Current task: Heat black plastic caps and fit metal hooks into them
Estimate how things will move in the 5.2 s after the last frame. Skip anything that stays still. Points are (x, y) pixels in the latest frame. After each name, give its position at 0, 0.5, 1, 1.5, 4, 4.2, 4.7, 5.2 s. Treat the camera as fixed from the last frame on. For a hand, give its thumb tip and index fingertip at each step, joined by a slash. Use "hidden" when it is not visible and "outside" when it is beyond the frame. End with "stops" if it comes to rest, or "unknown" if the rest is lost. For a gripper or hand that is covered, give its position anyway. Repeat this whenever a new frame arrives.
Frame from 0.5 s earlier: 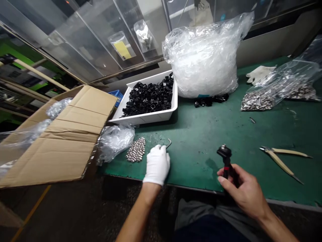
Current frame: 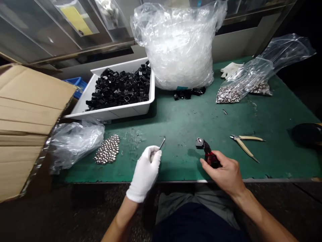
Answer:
red and black pliers: (209, 155) (202, 157) (198, 160) (195, 168) (201, 189) (201, 189) (198, 189) (203, 187)
L-shaped metal hex key: (161, 145) (170, 152) (170, 155) (169, 163) hidden (181, 173) (181, 171) hidden
black plastic cap: (200, 144) (190, 148) (185, 152) (182, 159) (193, 172) (193, 172) (192, 171) (195, 170)
small shiny metal insert: (199, 140) (187, 146) (182, 149) (179, 158) (191, 169) (191, 170) (189, 168) (192, 167)
left hand: (159, 151)/(159, 151) (168, 162)/(172, 160) (169, 163)/(173, 161) (169, 169)/(174, 169) unknown
right hand: (204, 161)/(207, 158) (200, 164)/(198, 160) (198, 165)/(195, 160) (196, 178)/(195, 176) (198, 207)/(198, 202) (198, 207)/(198, 203) (196, 208)/(195, 202) (203, 204)/(201, 200)

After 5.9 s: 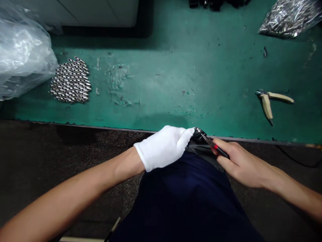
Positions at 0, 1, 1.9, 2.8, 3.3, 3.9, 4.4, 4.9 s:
red and black pliers: (214, 147) (213, 140) (220, 156) (216, 154) (214, 153) (208, 146) (211, 145) (215, 150)
L-shaped metal hex key: hidden hidden hidden hidden hidden (192, 123) (188, 123) (188, 131)
black plastic cap: (199, 134) (195, 132) (206, 144) (203, 140) (202, 138) (201, 126) (197, 127) (198, 132)
small shiny metal insert: (197, 130) (195, 128) (206, 140) (203, 137) (201, 135) (198, 122) (192, 123) (190, 128)
left hand: (195, 133)/(187, 148) (191, 129)/(177, 127) (198, 143)/(183, 140) (200, 143)/(178, 142) (190, 143)/(188, 142) (189, 130)/(192, 140) (186, 124)/(189, 140) (190, 133)/(181, 152)
right hand: (218, 155)/(219, 158) (219, 147)/(224, 146) (223, 167)/(220, 166) unknown

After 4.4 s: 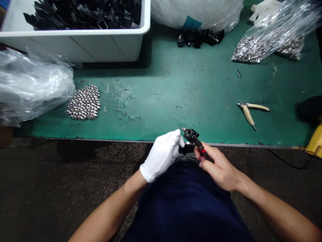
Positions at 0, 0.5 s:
L-shaped metal hex key: (181, 132) (182, 138)
left hand: (179, 132)/(182, 146) (183, 140)/(176, 157)
right hand: (202, 162)/(200, 160) (209, 172)/(206, 168)

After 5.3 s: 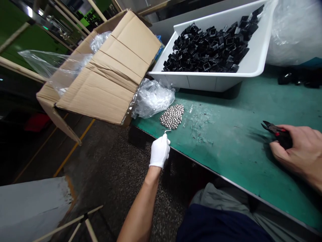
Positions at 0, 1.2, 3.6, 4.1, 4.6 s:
red and black pliers: (277, 133) (271, 131) outside outside outside
L-shaped metal hex key: (165, 133) (170, 131) (225, 134) (225, 134) (230, 131)
left hand: (166, 135)/(170, 144) (172, 131)/(174, 141) (215, 142)/(221, 139) (216, 142)/(222, 138) (225, 137)/(223, 133)
right hand: (275, 139)/(280, 129) (272, 138)/(275, 127) outside outside outside

